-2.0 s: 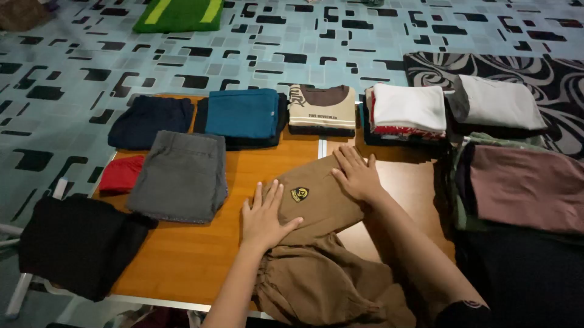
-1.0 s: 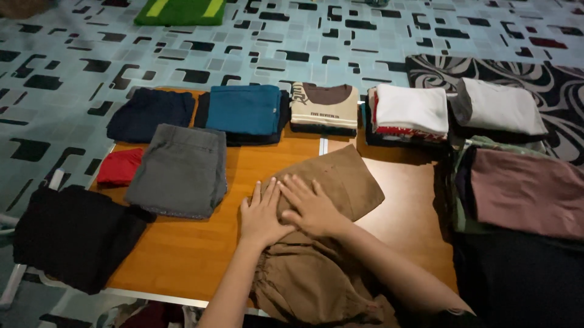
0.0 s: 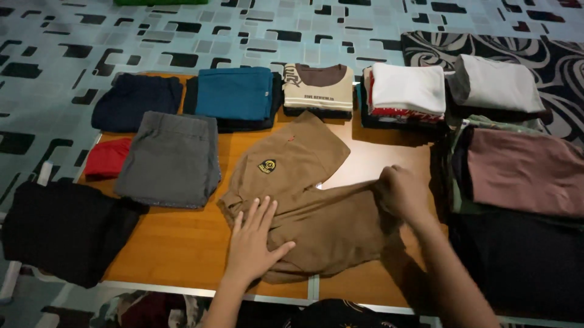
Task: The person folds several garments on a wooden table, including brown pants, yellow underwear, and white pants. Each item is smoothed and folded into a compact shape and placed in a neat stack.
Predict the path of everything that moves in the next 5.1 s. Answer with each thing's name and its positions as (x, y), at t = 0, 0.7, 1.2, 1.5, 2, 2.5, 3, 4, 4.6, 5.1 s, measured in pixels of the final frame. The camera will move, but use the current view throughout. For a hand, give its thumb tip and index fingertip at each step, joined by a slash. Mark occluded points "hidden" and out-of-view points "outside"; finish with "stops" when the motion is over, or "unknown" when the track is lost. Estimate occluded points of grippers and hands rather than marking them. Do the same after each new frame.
brown shorts: (301, 200) (301, 206) (300, 204) (301, 204) (304, 201) (303, 206) (294, 200) (289, 186) (291, 189) (294, 195)
left hand: (294, 242)/(276, 201) (300, 258)/(282, 209) (287, 289)/(280, 269) (283, 275)/(281, 269) (280, 260)/(271, 244) (282, 272)/(285, 253) (246, 219)/(237, 232) (284, 211)/(263, 182) (287, 219)/(260, 182) (265, 206)/(254, 205)
right hand: (374, 185)/(388, 186) (352, 213)/(355, 184) (381, 244)/(404, 236) (391, 224)/(391, 225) (409, 235)/(420, 193) (410, 247)/(400, 242) (315, 133)/(313, 133) (313, 140)/(323, 125) (293, 166)/(291, 145) (307, 166)/(306, 144)

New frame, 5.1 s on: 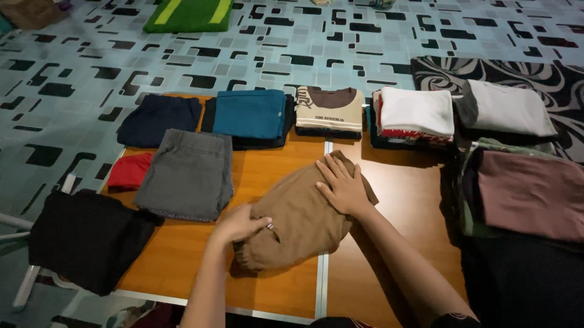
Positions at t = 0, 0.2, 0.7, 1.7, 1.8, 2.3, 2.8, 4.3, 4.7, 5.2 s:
left hand: (274, 220)/(264, 219) (267, 217)/(249, 203) (298, 232)/(274, 200) (278, 214)/(264, 196) (252, 211)/(232, 201) (250, 215)/(226, 201) (291, 226)/(278, 197) (298, 217)/(283, 193) stops
right hand: (317, 183)/(316, 162) (321, 186)/(324, 165) (279, 219)/(276, 195) (323, 182)/(323, 162) (325, 182)/(325, 163) (325, 182)/(326, 162) (284, 218)/(282, 194) (299, 196)/(309, 184) (310, 192)/(314, 169) (271, 210)/(274, 184)

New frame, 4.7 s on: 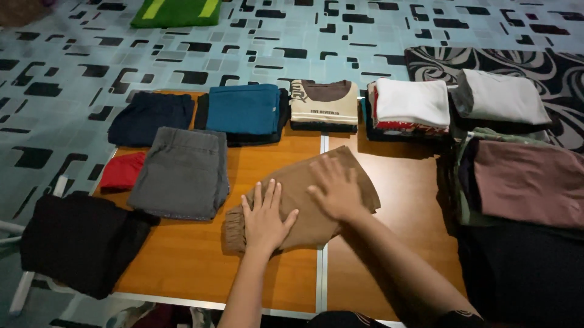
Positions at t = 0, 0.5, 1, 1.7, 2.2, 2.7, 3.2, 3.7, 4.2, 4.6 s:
left hand: (296, 211)/(279, 186) (296, 215)/(278, 187) (298, 211)/(275, 186) (264, 207)/(243, 192) (269, 218)/(246, 202) (262, 197)/(248, 203) (263, 198)/(253, 186) (276, 216)/(267, 190) (269, 210)/(262, 188) (318, 208)/(306, 183)
right hand: (308, 187)/(312, 163) (269, 206)/(271, 180) (303, 177)/(314, 152) (320, 175)/(324, 154) (321, 177)/(324, 156) (267, 218)/(264, 190) (317, 174)/(317, 154) (278, 195)/(276, 170) (321, 171)/(321, 152) (321, 172)/(323, 152)

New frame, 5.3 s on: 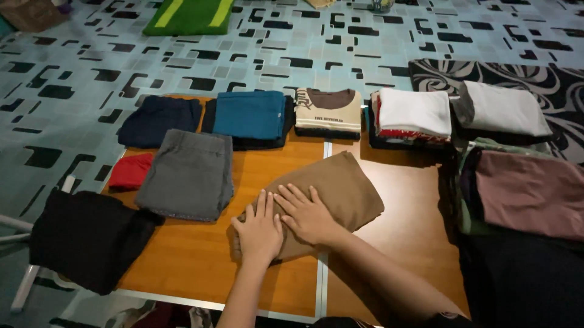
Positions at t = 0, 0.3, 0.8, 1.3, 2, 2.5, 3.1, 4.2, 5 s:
left hand: (274, 215)/(270, 196) (273, 215)/(270, 196) (270, 216)/(269, 196) (271, 215)/(269, 195) (269, 215)/(269, 195) (300, 204)/(292, 181) (274, 214)/(269, 193) (263, 210)/(261, 202) (287, 209)/(285, 210)
right hand: (280, 219)/(275, 196) (328, 183)/(329, 162) (288, 208)/(283, 186) (286, 206)/(279, 185) (278, 213)/(273, 192) (324, 183)/(320, 165) (323, 182)/(321, 163) (277, 276)/(277, 218) (339, 188)/(322, 203)

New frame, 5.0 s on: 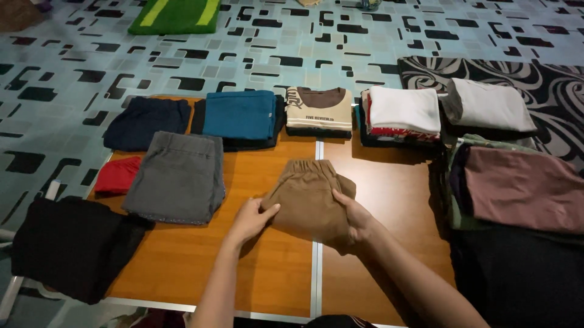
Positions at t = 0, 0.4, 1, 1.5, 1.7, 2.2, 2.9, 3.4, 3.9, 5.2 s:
left hand: (279, 209)/(278, 210) (283, 213)/(274, 223) (286, 218)/(287, 235) (308, 220)/(308, 197) (307, 221)/(303, 197) (305, 222)/(302, 198) (304, 222)/(302, 197) (304, 223)/(301, 199) (304, 222)/(301, 199) (316, 228)/(310, 204)
right hand: (331, 187)/(314, 201) (338, 210)/(343, 210) (319, 212)/(324, 187) (315, 215)/(308, 191) (322, 215)/(324, 188) (313, 227)/(311, 202) (330, 216)/(327, 191) (325, 220)/(326, 195) (320, 223)/(317, 199) (321, 221)/(316, 197)

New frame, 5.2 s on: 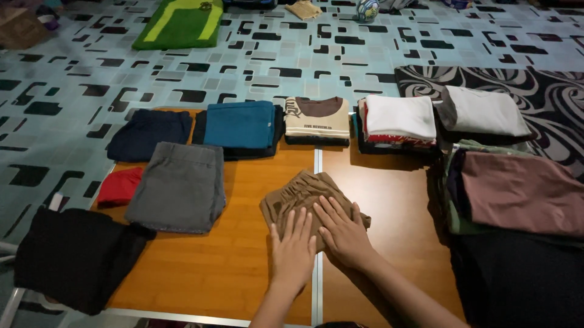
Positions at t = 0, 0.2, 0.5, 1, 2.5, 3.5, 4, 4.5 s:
left hand: (316, 236)/(309, 212) (302, 242)/(300, 217) (299, 245)/(295, 220) (299, 245)/(295, 219) (297, 240)/(294, 216) (297, 241)/(295, 216) (286, 231)/(265, 212) (262, 218)/(257, 203)
right hand: (321, 229)/(316, 205) (320, 229)/(315, 205) (311, 237)/(309, 209) (318, 228)/(316, 204) (310, 236)/(306, 210) (323, 225)/(324, 198) (331, 210)/(336, 204) (312, 217)/(319, 215)

